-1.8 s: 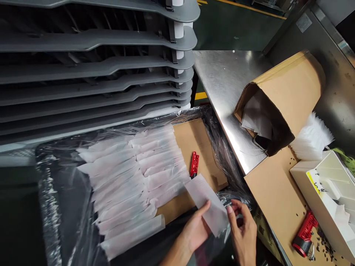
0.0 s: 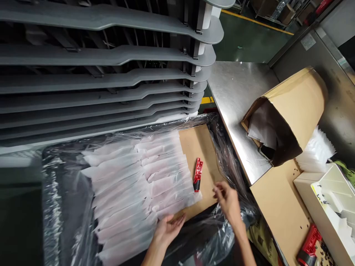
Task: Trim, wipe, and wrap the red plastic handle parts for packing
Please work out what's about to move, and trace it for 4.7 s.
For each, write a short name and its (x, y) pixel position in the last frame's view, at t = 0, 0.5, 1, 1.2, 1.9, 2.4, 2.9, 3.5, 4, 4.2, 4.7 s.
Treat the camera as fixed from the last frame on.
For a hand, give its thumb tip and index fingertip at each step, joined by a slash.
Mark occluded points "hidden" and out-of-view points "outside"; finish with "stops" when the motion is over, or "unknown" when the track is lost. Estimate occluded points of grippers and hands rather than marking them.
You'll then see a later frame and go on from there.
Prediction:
red handle part with black end: (197, 174) (197, 174) (197, 174) (197, 174) (197, 173) (211, 173) (235, 216) (228, 215) (224, 218) (229, 215) (231, 219)
white protective sleeve: hidden hidden (276, 140) (263, 157) (226, 197) (202, 223) (220, 186) (219, 183) (214, 185) (213, 180) (220, 196)
left hand: (176, 217)/(180, 213) (193, 220)/(194, 211) (202, 213)/(203, 201) (211, 195)/(213, 189) unknown

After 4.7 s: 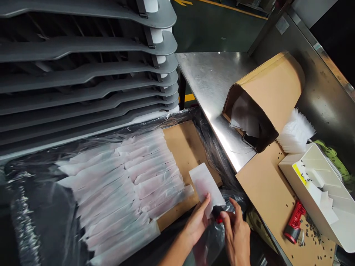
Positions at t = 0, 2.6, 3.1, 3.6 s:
white protective sleeve: (206, 189) (169, 215) stops
left hand: (212, 193)/(216, 198) (161, 220)/(167, 217) (161, 222)/(166, 218) (164, 227)/(168, 220)
right hand: (226, 210)/(228, 200) (178, 190)/(181, 182) (170, 169)/(173, 165) (161, 152)/(166, 145)

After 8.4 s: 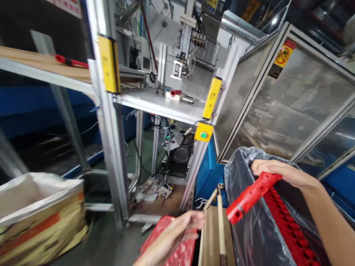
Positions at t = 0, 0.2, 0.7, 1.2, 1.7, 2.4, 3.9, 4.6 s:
long red plastic handle shell: (252, 196) (170, 221) (48, 261) outside hidden hidden hidden hidden
left hand: (190, 220)/(200, 221) (163, 210)/(183, 224) (64, 250)/outside outside unknown
right hand: (261, 169)/(262, 179) (169, 183)/(185, 194) (34, 224)/(59, 218) outside unknown

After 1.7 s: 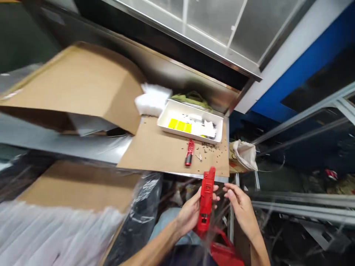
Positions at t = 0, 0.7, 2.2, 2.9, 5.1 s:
long red plastic handle shell: (206, 201) (180, 199) (211, 250) (215, 256) hidden
left hand: (205, 189)/(215, 190) (176, 187)/(185, 178) (216, 227)/(234, 265) (218, 233)/outside unknown
right hand: (228, 190)/(223, 186) (177, 225)/(183, 213) (245, 229)/(234, 220) (249, 235)/(237, 230) unknown

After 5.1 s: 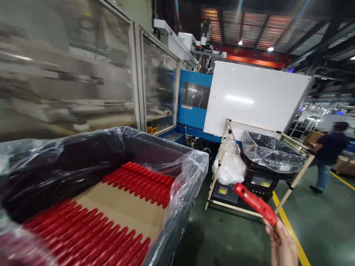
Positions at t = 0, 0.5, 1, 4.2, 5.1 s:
long red plastic handle shell: (256, 205) (270, 167) (277, 149) (271, 160) (271, 153)

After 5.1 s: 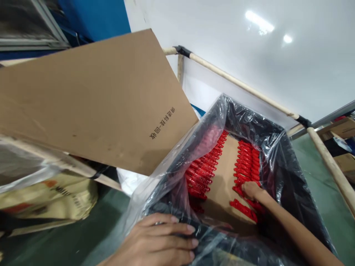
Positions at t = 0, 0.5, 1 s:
long red plastic handle shell: (248, 198) (228, 188) (223, 190)
right hand: (237, 194)/(240, 192) (242, 181)/(232, 178) (238, 180)/(227, 175)

